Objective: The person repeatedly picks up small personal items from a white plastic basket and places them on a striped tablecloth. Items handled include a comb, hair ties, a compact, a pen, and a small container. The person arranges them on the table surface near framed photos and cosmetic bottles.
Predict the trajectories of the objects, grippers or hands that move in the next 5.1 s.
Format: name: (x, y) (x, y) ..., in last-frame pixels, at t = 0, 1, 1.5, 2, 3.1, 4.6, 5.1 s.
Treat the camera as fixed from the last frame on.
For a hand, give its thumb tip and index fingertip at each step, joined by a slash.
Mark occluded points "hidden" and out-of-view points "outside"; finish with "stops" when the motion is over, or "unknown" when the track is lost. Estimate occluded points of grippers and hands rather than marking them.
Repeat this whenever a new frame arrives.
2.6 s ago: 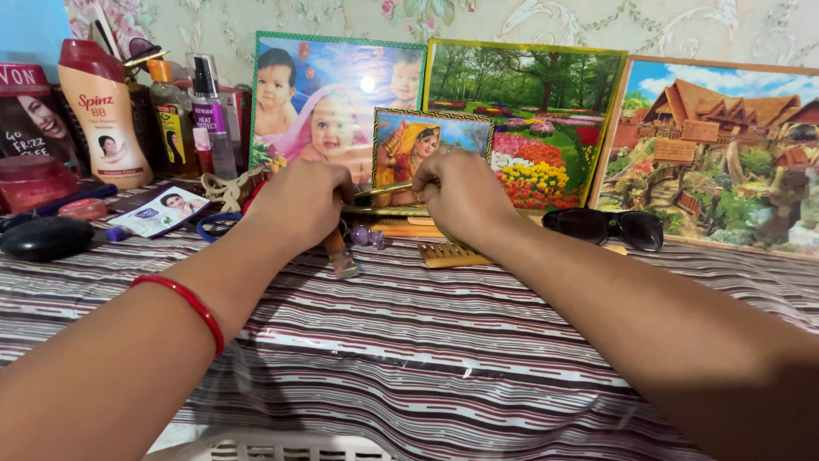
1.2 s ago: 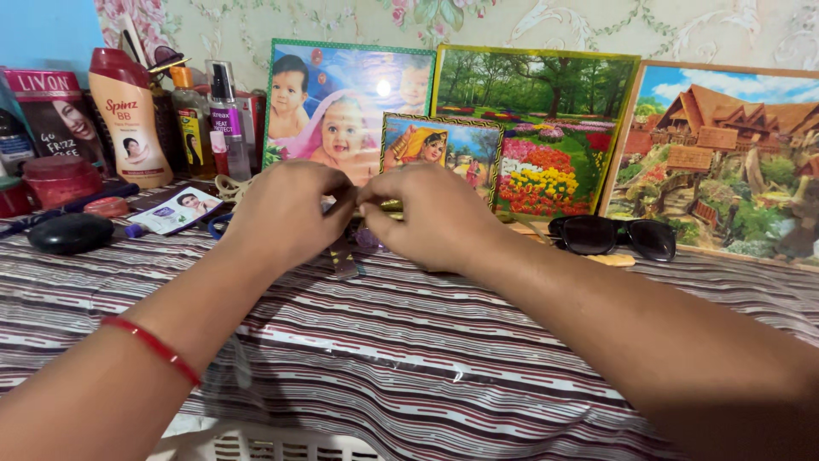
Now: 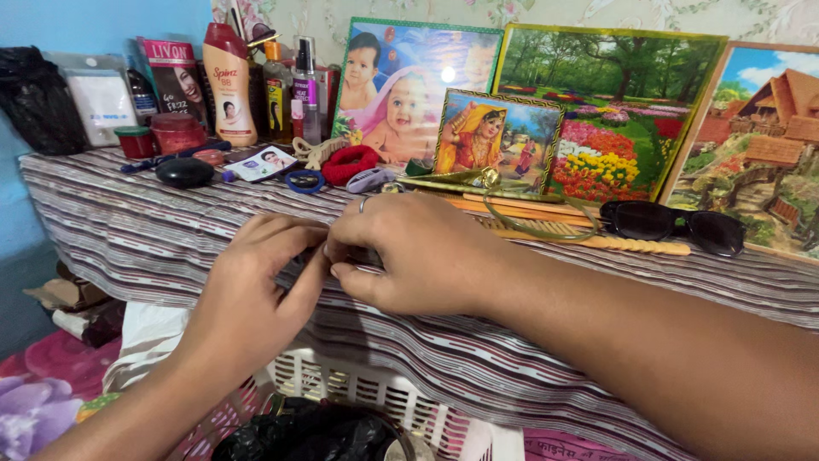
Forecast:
black hair tie: hidden hidden hidden hidden hidden (309, 344) (246, 252)
left hand: (318, 264)/(325, 239) (270, 383)/(287, 360) (275, 413)/(294, 382) (259, 391)/(270, 371) (257, 398)/(274, 373) (274, 348)/(290, 331) (223, 251)/(227, 234)
right hand: (348, 281)/(344, 261) (308, 405)/(299, 380) (306, 452)/(304, 431) (317, 413)/(297, 392) (311, 428)/(305, 410) (299, 325)/(300, 308) (251, 238)/(263, 213)

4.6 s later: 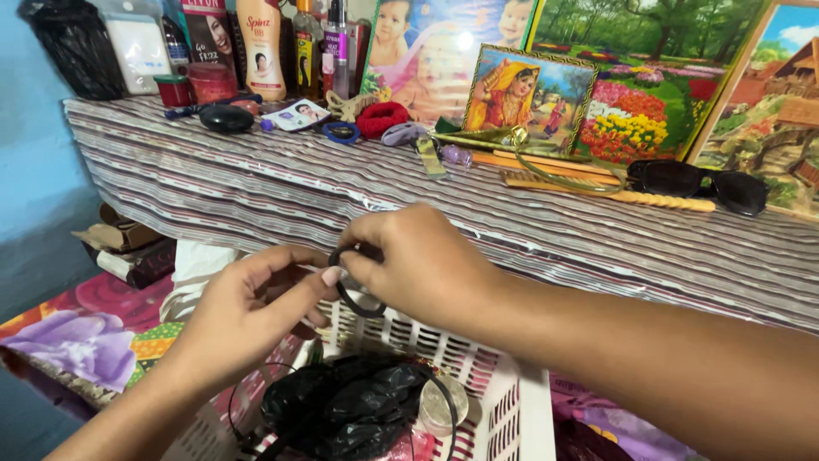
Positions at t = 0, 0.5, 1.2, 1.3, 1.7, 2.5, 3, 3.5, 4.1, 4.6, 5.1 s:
black hair tie: (360, 280) (304, 193) (335, 123) (332, 121) (327, 123) stops
left hand: (322, 286)/(333, 273) (273, 193)/(275, 177) (297, 132)/(314, 103) (300, 128)/(316, 97) (319, 114)/(316, 97) (316, 113)/(318, 103) (320, 115)/(317, 109) (296, 103)/(297, 98) (251, 166)/(259, 144) (232, 240)/(236, 205) (244, 334)/(253, 310)
right hand: (350, 263)/(347, 250) (307, 177)/(317, 153) (344, 104)/(342, 93) (341, 106)/(343, 92) (331, 112)/(337, 101) (331, 135)/(337, 127) (331, 126)/(333, 118) (300, 135)/(309, 130) (280, 177)/(276, 161) (282, 250)/(251, 215) (279, 340)/(264, 327)

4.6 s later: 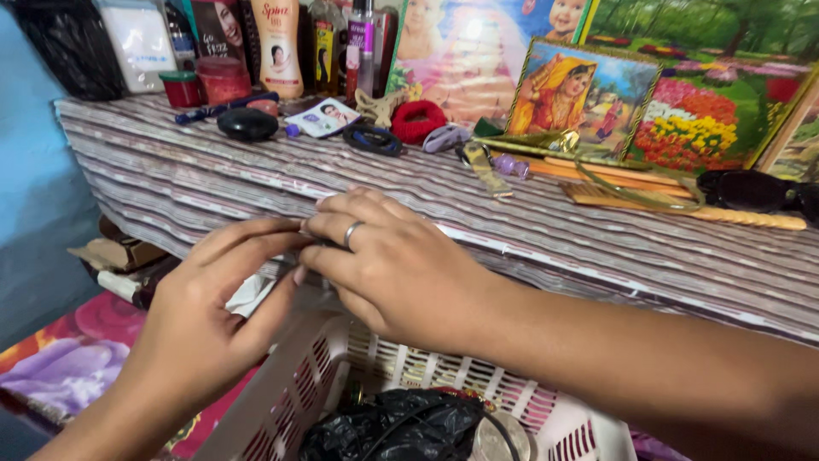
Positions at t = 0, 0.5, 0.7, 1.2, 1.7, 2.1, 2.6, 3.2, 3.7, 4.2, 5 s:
white lip balm tube: hidden hidden hidden hidden hidden hidden hidden (333, 175) (355, 69) (370, 65) (339, 30)
left hand: (289, 280)/(292, 238) (294, 377)/(301, 349) (297, 393)/(305, 357) (316, 396)/(330, 347) (315, 402)/(322, 364) (310, 400)/(321, 362) (305, 332)/(316, 289) (302, 168)/(299, 130) (345, 91)/(342, 24) (389, 123)/outside (352, 88)/outside
right hand: (346, 290)/(310, 251) (335, 386)/(318, 371) (350, 398)/(341, 384) (350, 398)/(347, 391) (357, 396)/(356, 385) (358, 397)/(358, 393) (374, 344)/(347, 323) (340, 202)/(329, 149) (362, 102)/(363, 86) (366, 74)/(372, 78) (343, 65)/(348, 57)

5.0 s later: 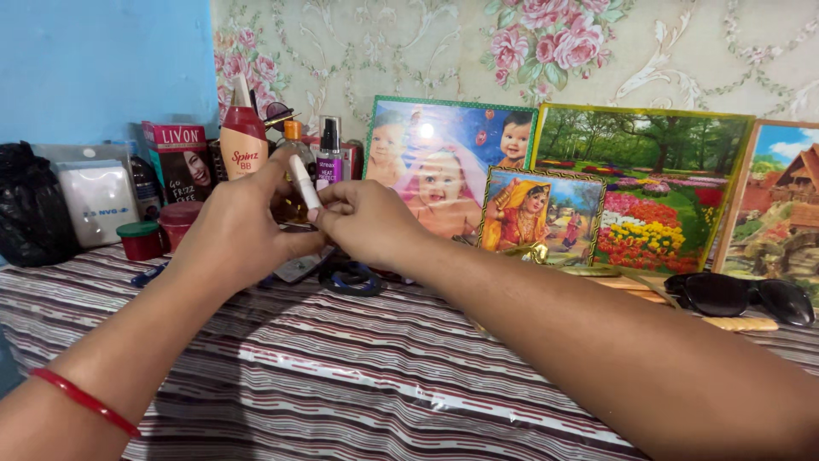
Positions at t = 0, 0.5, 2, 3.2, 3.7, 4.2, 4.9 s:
white lip balm tube: (306, 187) (315, 177) (313, 193) (334, 218) (319, 205) (305, 194) (296, 193)
left hand: (321, 241)/(293, 149) (315, 183)/(312, 146) (315, 199)/(305, 190) (321, 217)/(317, 205) (327, 227)/(335, 215) (302, 214)/(294, 195) (299, 223)/(284, 210)
right hand: (311, 216)/(316, 205) (325, 217)/(325, 195) (310, 252)/(310, 246) stops

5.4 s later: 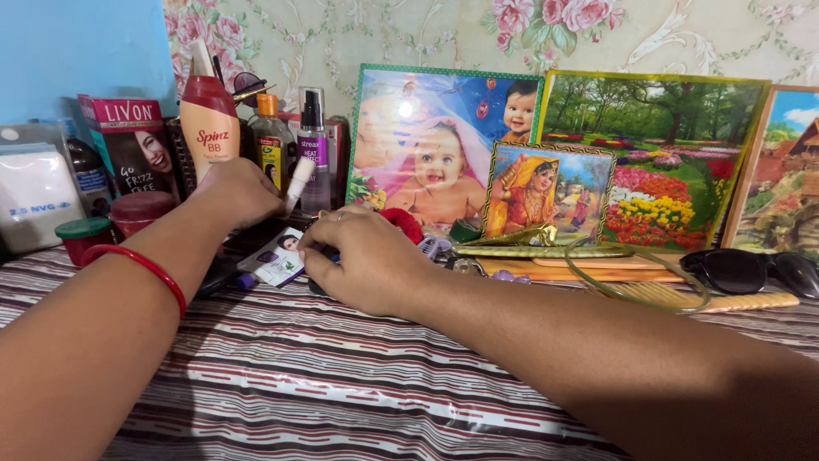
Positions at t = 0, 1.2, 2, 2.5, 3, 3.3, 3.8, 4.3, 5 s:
white lip balm tube: (297, 184) (268, 176) (289, 199) (287, 209) (288, 207) (302, 190) (312, 197) (308, 197) (305, 192)
left hand: (282, 214)/(275, 203) (275, 209)/(253, 197) (281, 211)/(245, 197) (270, 214)/(254, 204) (270, 190)/(262, 192) (280, 174)/(283, 172) (294, 200)/(292, 189) (293, 202)/(292, 188) (292, 192)/(295, 180)
right hand: (307, 258)/(304, 252) (308, 258)/(305, 252) (308, 259)/(306, 254) (312, 253)/(311, 246) (362, 215)/(354, 204) (348, 213)/(354, 208) (348, 210)/(355, 211) (347, 216)/(370, 208) (361, 186)/(356, 179)

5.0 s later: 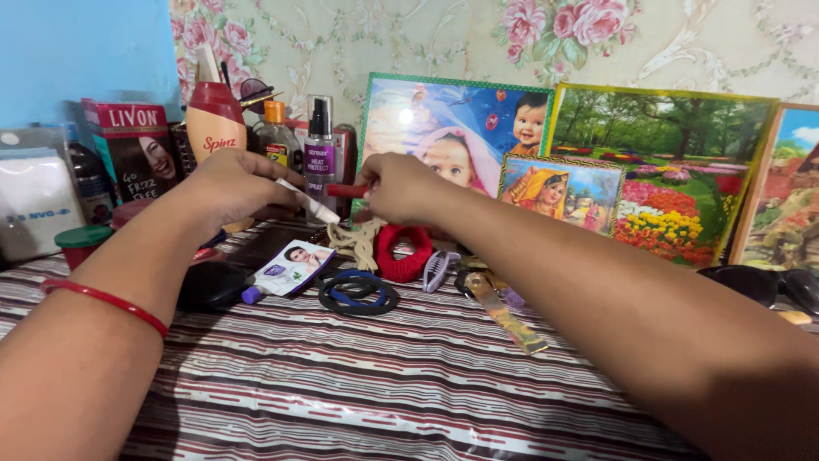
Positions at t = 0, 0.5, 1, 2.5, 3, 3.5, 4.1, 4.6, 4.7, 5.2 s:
white lip balm tube: (310, 202) (319, 196) (313, 255) (202, 313) (150, 309) (85, 304) (67, 301) outside outside (20, 244)
red lip gloss with pink cap: (347, 191) (325, 183) (329, 242) (153, 340) (91, 324) (41, 296) (10, 290) outside outside outside
left hand: (296, 203)/(299, 190) (305, 197)/(314, 185) (306, 260)/(319, 235) (124, 383)/(143, 331) (52, 376)/(58, 327) (13, 362)/(31, 319) (42, 356)/(65, 329) outside outside (28, 261)/outside
right hand: (369, 197)/(362, 189) (353, 205)/(347, 189) (340, 271)/(324, 234) (205, 363)/(190, 280) (278, 305)/(279, 289) (83, 285)/(91, 239) (27, 286)/(8, 227) (55, 277)/(62, 207) (76, 294)/(85, 237) (105, 304)/(102, 266)

